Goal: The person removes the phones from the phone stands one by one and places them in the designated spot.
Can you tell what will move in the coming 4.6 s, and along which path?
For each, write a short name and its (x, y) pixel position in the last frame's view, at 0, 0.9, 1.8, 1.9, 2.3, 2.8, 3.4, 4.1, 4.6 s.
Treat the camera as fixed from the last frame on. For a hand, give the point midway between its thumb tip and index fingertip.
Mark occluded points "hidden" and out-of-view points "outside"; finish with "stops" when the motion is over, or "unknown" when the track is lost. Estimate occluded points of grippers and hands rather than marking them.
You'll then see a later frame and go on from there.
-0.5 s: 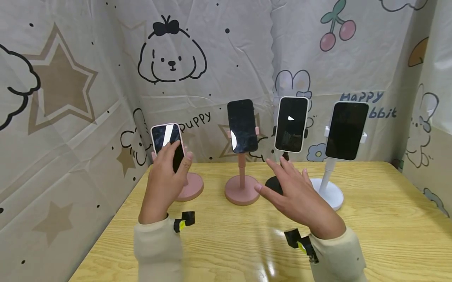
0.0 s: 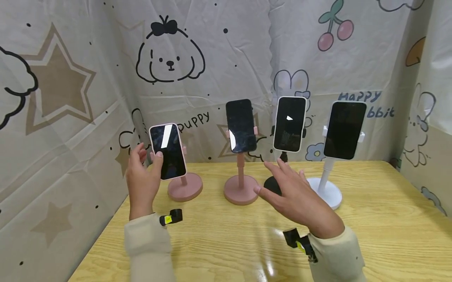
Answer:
phone in pink case: (167, 151) (168, 152) (168, 151) (168, 151) (169, 152) (174, 154) (182, 158) (188, 161) (193, 163)
short pink phone stand: (184, 179) (184, 179) (185, 179) (185, 179) (185, 180) (182, 184) (179, 188) (184, 190) (196, 199)
left hand: (150, 148) (159, 154) (157, 153) (157, 153) (159, 155) (162, 152) (174, 156) (181, 160) (186, 158)
right hand: (254, 173) (249, 189) stops

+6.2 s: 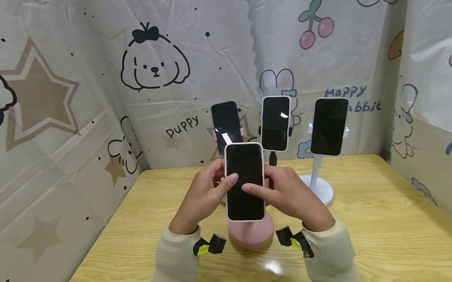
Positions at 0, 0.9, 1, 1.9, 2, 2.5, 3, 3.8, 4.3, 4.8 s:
phone in pink case: (245, 183) (244, 193) stops
short pink phone stand: (250, 226) (248, 235) (248, 236) (243, 237) stops
left hand: (232, 170) (234, 181) (234, 182) (233, 185) (232, 185) (232, 186) (233, 185) (225, 184) (220, 194) (220, 194)
right hand: (240, 182) (240, 195) (239, 195) (238, 194) (236, 189) (236, 160) (232, 167) (235, 166) stops

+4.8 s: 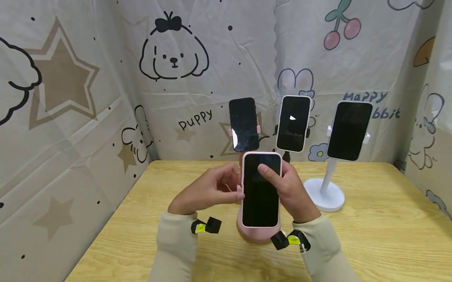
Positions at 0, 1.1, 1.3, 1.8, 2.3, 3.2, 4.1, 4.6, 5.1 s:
phone in pink case: (261, 190) (264, 192) (265, 193) (265, 198) (263, 198) (266, 201) (274, 199) (287, 203) (301, 210)
short pink phone stand: (258, 232) (256, 234) (256, 234) (244, 221) (243, 220) (244, 223) (247, 220) (256, 211) (252, 209)
left hand: (237, 189) (239, 191) (239, 192) (241, 191) (244, 191) (243, 191) (247, 190) (250, 191) (237, 187)
right hand: (253, 162) (257, 165) (257, 165) (257, 168) (256, 169) (258, 172) (266, 165) (278, 167) (292, 174)

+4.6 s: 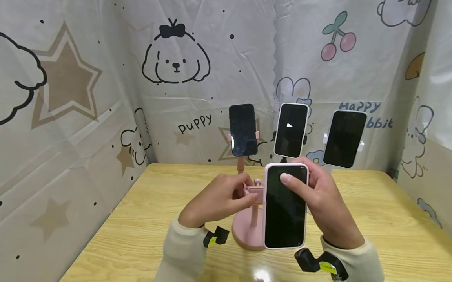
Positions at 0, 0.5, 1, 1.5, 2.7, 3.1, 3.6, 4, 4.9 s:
phone in pink case: (285, 206) (298, 213) (315, 207) (328, 218) (349, 244) (348, 246) (345, 259) (346, 258) (350, 257)
short pink phone stand: (254, 214) (251, 212) (244, 213) (238, 214) stops
left hand: (249, 194) (237, 190) (221, 188) (213, 188) (212, 186) (212, 186) (212, 186) (212, 187) (217, 187)
right hand: (276, 171) (290, 179) (303, 172) (310, 190) (324, 215) (324, 217) (319, 228) (319, 227) (308, 207)

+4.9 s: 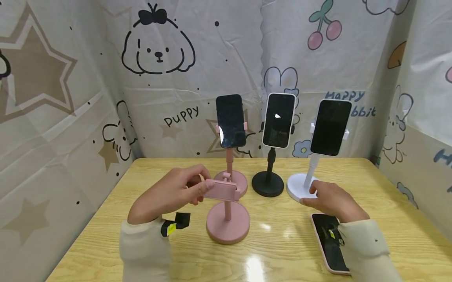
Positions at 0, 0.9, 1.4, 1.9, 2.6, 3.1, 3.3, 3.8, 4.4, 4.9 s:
short pink phone stand: (228, 208) (227, 210) (215, 203) (173, 169) (143, 174) (140, 180) (144, 180) (145, 181) (150, 179) (150, 179)
left hand: (206, 182) (223, 185) (211, 175) (168, 142) (134, 151) (135, 157) (137, 158) (138, 158) (155, 176) (174, 164)
right hand: (297, 197) (259, 231) stops

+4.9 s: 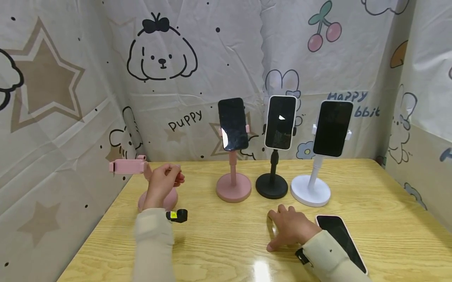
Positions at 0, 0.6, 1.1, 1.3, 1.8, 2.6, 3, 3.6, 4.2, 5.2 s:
black phone: (233, 124) (233, 124) (233, 124) (233, 124) (233, 125) (240, 139) (243, 144) (243, 143) (243, 144) (249, 148)
tall pink phone stand: (233, 167) (233, 167) (233, 167) (233, 167) (233, 168) (238, 186) (240, 191) stops
left hand: (178, 167) (216, 161) (228, 168) (227, 169) (227, 170) (232, 188) (234, 193) stops
right hand: (263, 229) (263, 230) (263, 230) (263, 230) (263, 230) (262, 230) (263, 230) (261, 220) (251, 141) (243, 142)

